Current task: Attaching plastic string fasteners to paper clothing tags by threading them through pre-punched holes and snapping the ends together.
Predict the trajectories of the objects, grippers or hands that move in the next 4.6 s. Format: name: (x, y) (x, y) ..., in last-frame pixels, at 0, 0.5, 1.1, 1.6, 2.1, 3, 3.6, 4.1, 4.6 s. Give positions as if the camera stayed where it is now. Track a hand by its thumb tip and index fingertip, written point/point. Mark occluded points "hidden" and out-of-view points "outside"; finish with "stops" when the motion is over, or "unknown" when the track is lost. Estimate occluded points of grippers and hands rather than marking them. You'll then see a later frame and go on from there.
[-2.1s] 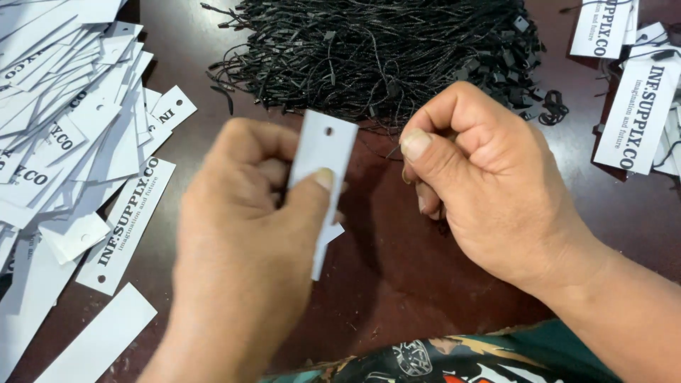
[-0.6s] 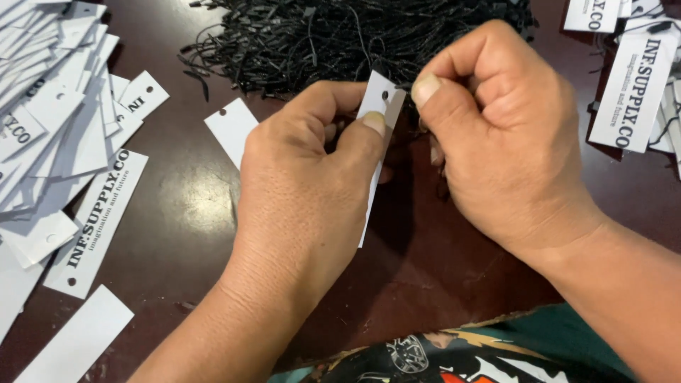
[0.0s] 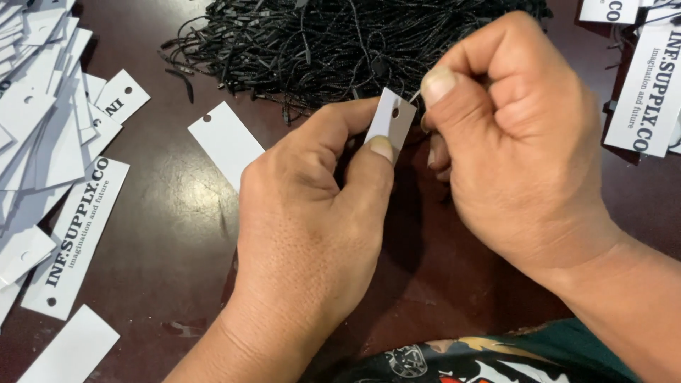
white printed paper tag: (387, 144) (377, 166) (388, 201) (377, 203) (377, 176) (388, 201) (377, 226) (373, 225) (362, 197)
black string fastener: (416, 97) (421, 97) (394, 123) (389, 132) (394, 112) hidden hidden hidden (379, 145)
left hand: (378, 139)/(408, 113) (377, 132)/(387, 97) (399, 140)/(409, 156) (371, 133)/(386, 169) (384, 142)/(390, 106) (384, 132)/(402, 139) (399, 129)/(398, 156) (396, 139)/(395, 154) (350, 125)/(349, 161)
right hand: (429, 70)/(446, 96) (438, 67)/(455, 91) (404, 101)/(426, 119) (381, 130)/(380, 125) (409, 106)/(420, 119) (409, 108)/(417, 131) (386, 141)/(408, 119) (384, 143)/(406, 122) (386, 164)/(401, 143)

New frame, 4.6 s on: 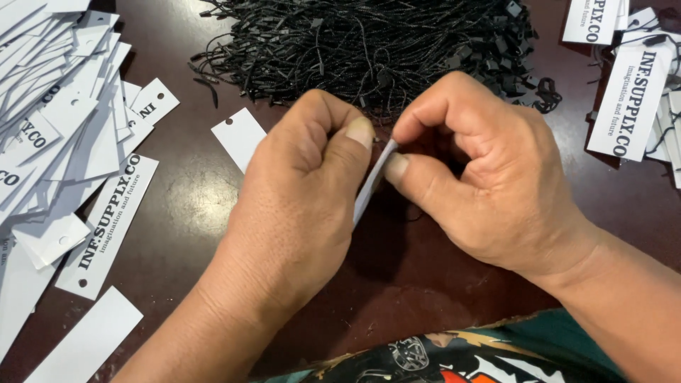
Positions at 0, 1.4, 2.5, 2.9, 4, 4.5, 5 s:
white printed paper tag: (368, 189) hidden (346, 204) (422, 259) (403, 230) (427, 232) (511, 117)
black string fastener: (383, 144) (380, 128) (282, 156) (302, 180) (350, 233) (284, 195) (421, 110)
left hand: (358, 126)/(357, 157) (340, 86)/(357, 118) (128, 60)/(128, 88) (336, 189)/(331, 167) outside/(183, 12) (219, 57)/(226, 66) (393, 214)/(387, 221)
right hand: (390, 160)/(402, 142) (435, 213)/(385, 106) (390, 160)/(377, 158) (440, 94)/(447, 72) (395, 248)/(409, 219) (423, 213)/(429, 216) (555, 143)/(491, 81)

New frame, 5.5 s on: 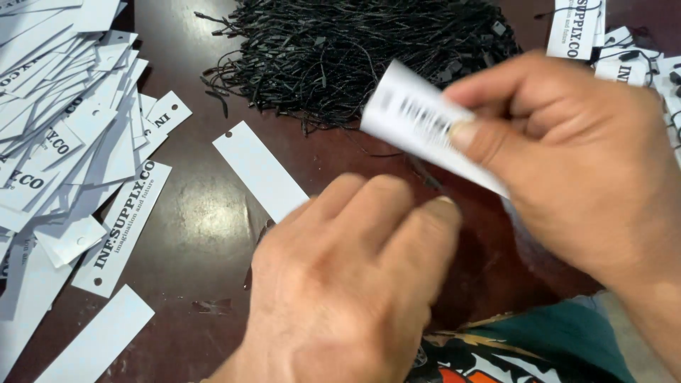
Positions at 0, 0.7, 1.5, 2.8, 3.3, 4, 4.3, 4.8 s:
white printed paper tag: (436, 130) (476, 85) (455, 122) (454, 120) (632, 23) outside outside (630, 3)
black string fastener: (420, 115) (437, 120) (441, 108) (443, 105) (535, 30) outside outside outside
left hand: (439, 210)/(438, 217) (437, 199)/(427, 213) (439, 158)/(444, 170) (432, 149)/(452, 156) (384, 166)/(406, 140) (304, 225)/(318, 214) (306, 229)/(321, 212) (307, 232)/(318, 213)
right hand: (452, 132)/(445, 102) (491, 85)/(485, 65) (482, 119)/(466, 95) (459, 115)/(473, 99) outside outside outside outside

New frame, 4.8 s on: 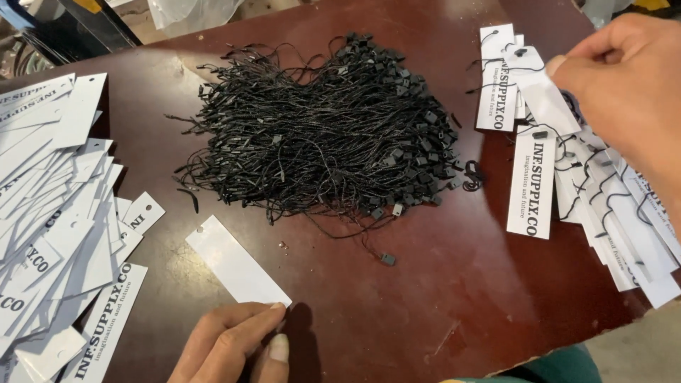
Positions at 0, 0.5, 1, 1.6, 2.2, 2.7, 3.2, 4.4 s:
white printed paper tag: (543, 93) (538, 74) (542, 73) (531, 82) stops
black string fastener: (527, 68) (525, 58) (521, 46) (514, 49) stops
black string fastener: (363, 236) (363, 236) (363, 236) (363, 236) (363, 236) (363, 236) (363, 236) (385, 228)
left hand: (279, 330)/(288, 309) (283, 331)/(293, 309) (286, 330)/(294, 308) (205, 316)/(210, 294) (77, 278)/(2, 266) outside (46, 268)/outside (247, 297)/(231, 268)
right hand: (549, 60)/(564, 70) (557, 85)/(547, 91) (552, 66)/(562, 63) (451, 160)/(444, 153) (367, 235)/(362, 231) (369, 233)/(365, 231) (363, 231)/(355, 225) (377, 242)/(407, 258)

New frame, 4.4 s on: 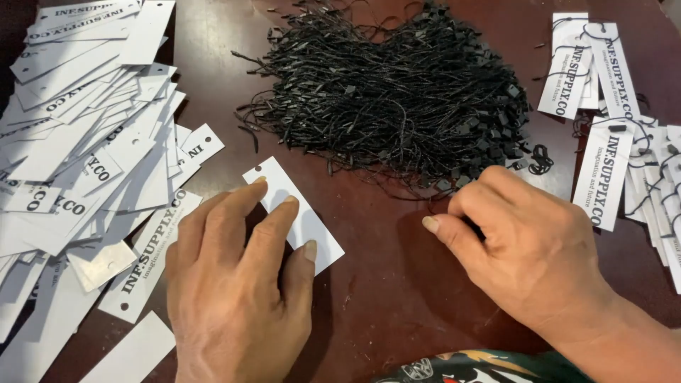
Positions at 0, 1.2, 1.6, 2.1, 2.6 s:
black string fastener: (438, 198) (460, 160) (433, 189) (410, 219) (383, 232)
left hand: (302, 238)/(292, 204) (369, 134)/(378, 144) (324, 188)/(328, 189) (271, 238)/(304, 225) (364, 236)/(349, 204)
right hand: (434, 207)/(465, 227) (559, 169)/(559, 171) (541, 184)/(548, 181) (517, 191)/(519, 185) (372, 265)/(333, 162)

